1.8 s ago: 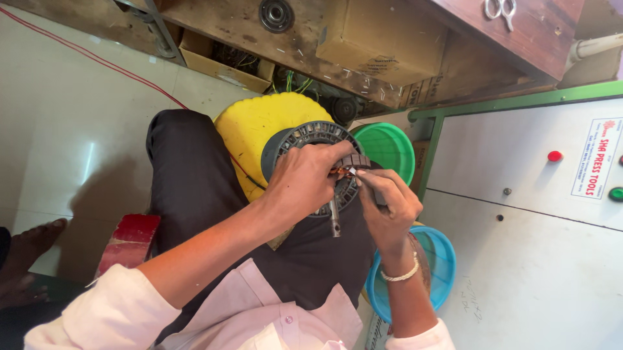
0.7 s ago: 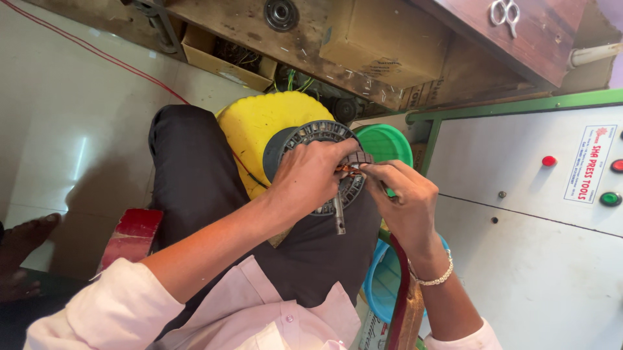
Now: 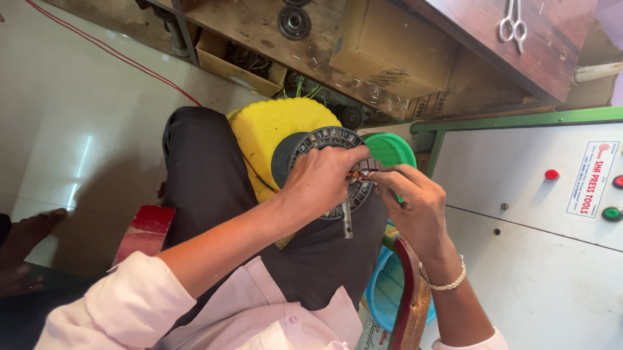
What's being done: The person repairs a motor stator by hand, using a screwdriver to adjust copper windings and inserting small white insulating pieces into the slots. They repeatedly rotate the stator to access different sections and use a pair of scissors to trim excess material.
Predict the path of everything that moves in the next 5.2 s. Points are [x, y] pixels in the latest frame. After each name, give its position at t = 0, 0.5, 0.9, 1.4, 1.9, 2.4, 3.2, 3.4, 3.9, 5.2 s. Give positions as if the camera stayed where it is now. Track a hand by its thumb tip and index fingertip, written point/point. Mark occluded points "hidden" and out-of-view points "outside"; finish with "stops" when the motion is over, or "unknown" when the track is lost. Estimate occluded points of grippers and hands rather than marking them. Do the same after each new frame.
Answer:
copper-wound motor stator with shaft: [354, 171] [356, 170] [355, 171] [355, 170] [349, 164] [340, 191] [340, 196] [339, 194] [340, 193] [347, 190]
left hand: [345, 175]/[369, 158] [346, 174]/[368, 154] [345, 175]/[371, 155] [347, 173]/[367, 158] [349, 176]/[359, 155] [343, 214]/[354, 154] [333, 209]/[333, 184] [334, 210]/[332, 185] [332, 213]/[330, 187] [334, 213]/[355, 192]
right hand: [376, 185]/[371, 172] [379, 186]/[371, 172] [379, 185]/[369, 173] [371, 182]/[365, 172] [363, 186]/[357, 168] [347, 209]/[354, 182] [345, 210]/[353, 183] [346, 208]/[355, 184] [344, 206]/[353, 188] [353, 209]/[363, 175]

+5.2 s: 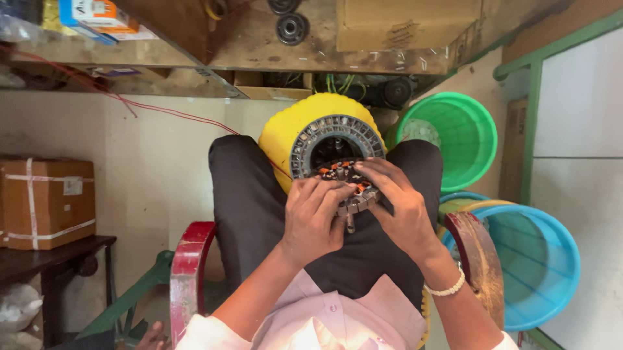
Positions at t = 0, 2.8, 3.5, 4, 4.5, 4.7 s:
copper-wound motor stator with shaft: [349, 187] [310, 182] [319, 198] [314, 196] [308, 194] [322, 197]
green-handled screwdriver: hidden hidden outside outside [409, 121] [426, 188]
left hand: [342, 212]/[351, 188] [286, 213]/[290, 189] [293, 183]/[300, 147] [303, 161]/[305, 150] [297, 225]/[304, 152] [319, 244]/[326, 172]
right hand: [368, 203]/[360, 168] [339, 191]/[335, 163] [434, 107]/[427, 94] outside [426, 104]/[414, 107] [437, 179]/[431, 173]

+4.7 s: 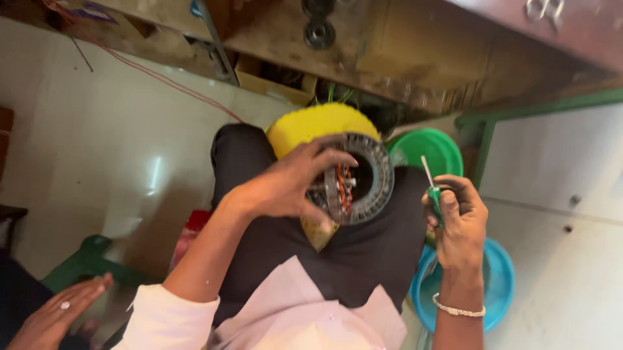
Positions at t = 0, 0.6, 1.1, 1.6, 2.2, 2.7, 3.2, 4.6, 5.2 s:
copper-wound motor stator with shaft: [338, 187] [346, 189] [345, 189] [349, 185] [350, 194] [351, 191] [348, 187] [379, 177] [379, 177]
green-handled screwdriver: [434, 196] [370, 235] [375, 232] [382, 234] [381, 212] [371, 227] [417, 246] [424, 216] [424, 202]
left hand: [325, 231]/[347, 163] [340, 220]/[345, 169] [342, 212]/[344, 161] [355, 222]/[345, 173] [344, 224]/[349, 183] [348, 224]/[352, 182] [361, 212]/[315, 169] [368, 187]/[375, 158] [371, 189]/[378, 159]
right hand: [447, 190]/[438, 184] [380, 236]/[372, 219] [367, 231]/[369, 209] [373, 235]/[378, 214] [385, 227]/[377, 205] [369, 242]/[370, 217] [412, 249]/[411, 232] [425, 216]/[423, 203] [416, 207]/[415, 188]

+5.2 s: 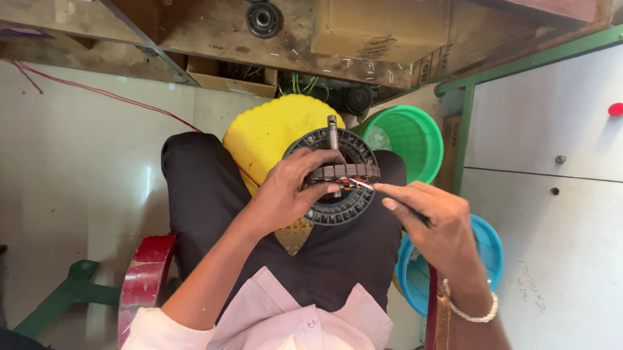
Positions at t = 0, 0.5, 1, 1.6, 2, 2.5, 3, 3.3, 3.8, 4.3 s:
green-handled screwdriver: [389, 196] [380, 205] [390, 177] [470, 162] [480, 201] [406, 208] [398, 203] [397, 204] [392, 206] [392, 200]
right hand: [384, 202]/[380, 182] [370, 206]/[369, 190] [383, 189]/[374, 175] [471, 166]/[471, 144] [476, 223]/[481, 191] [395, 208]/[417, 197] [388, 202]/[423, 203] [388, 203]/[424, 205] [386, 207]/[418, 210] [386, 199]/[420, 193]

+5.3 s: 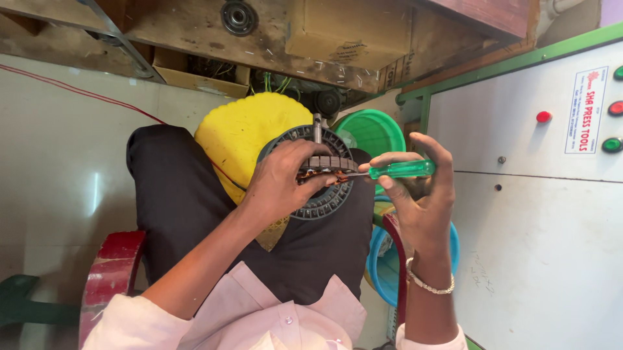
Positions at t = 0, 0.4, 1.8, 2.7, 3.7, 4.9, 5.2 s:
green-handled screwdriver: [383, 172] [371, 161] [359, 163] [389, 183] [370, 178] hidden hidden
left hand: [330, 180]/[325, 153] [322, 182]/[327, 153] [329, 186]/[333, 153] [327, 186]/[329, 162] [322, 187]/[337, 157] [322, 188]/[327, 164] [322, 186]/[326, 165]
right hand: [383, 175]/[414, 136] [373, 165]/[399, 124] [362, 168]/[386, 128] [386, 182]/[435, 160] [356, 179]/[382, 155] outside [363, 155]/[361, 130]

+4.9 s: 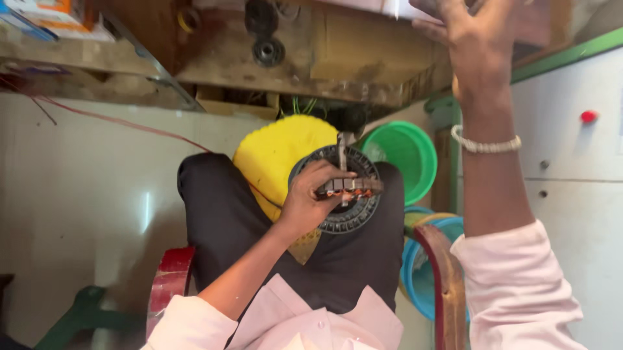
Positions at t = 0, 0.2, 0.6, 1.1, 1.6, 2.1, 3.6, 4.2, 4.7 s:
metal scissors: outside outside outside outside outside outside outside outside [481, 19]
left hand: [347, 197]/[350, 175] [347, 196]/[349, 176] [348, 190]/[357, 169] [344, 193]/[356, 169] [346, 190]/[356, 167] [348, 188]/[357, 168] [342, 194]/[347, 167] outside outside
right hand: outside [383, 165]/[380, 143] [360, 213]/[376, 183] [367, 195]/[365, 187] [359, 184]/[362, 190] [360, 183]/[362, 190] [362, 155]/[367, 135] [438, 25]/[457, 8] [442, 58]/[463, 32]

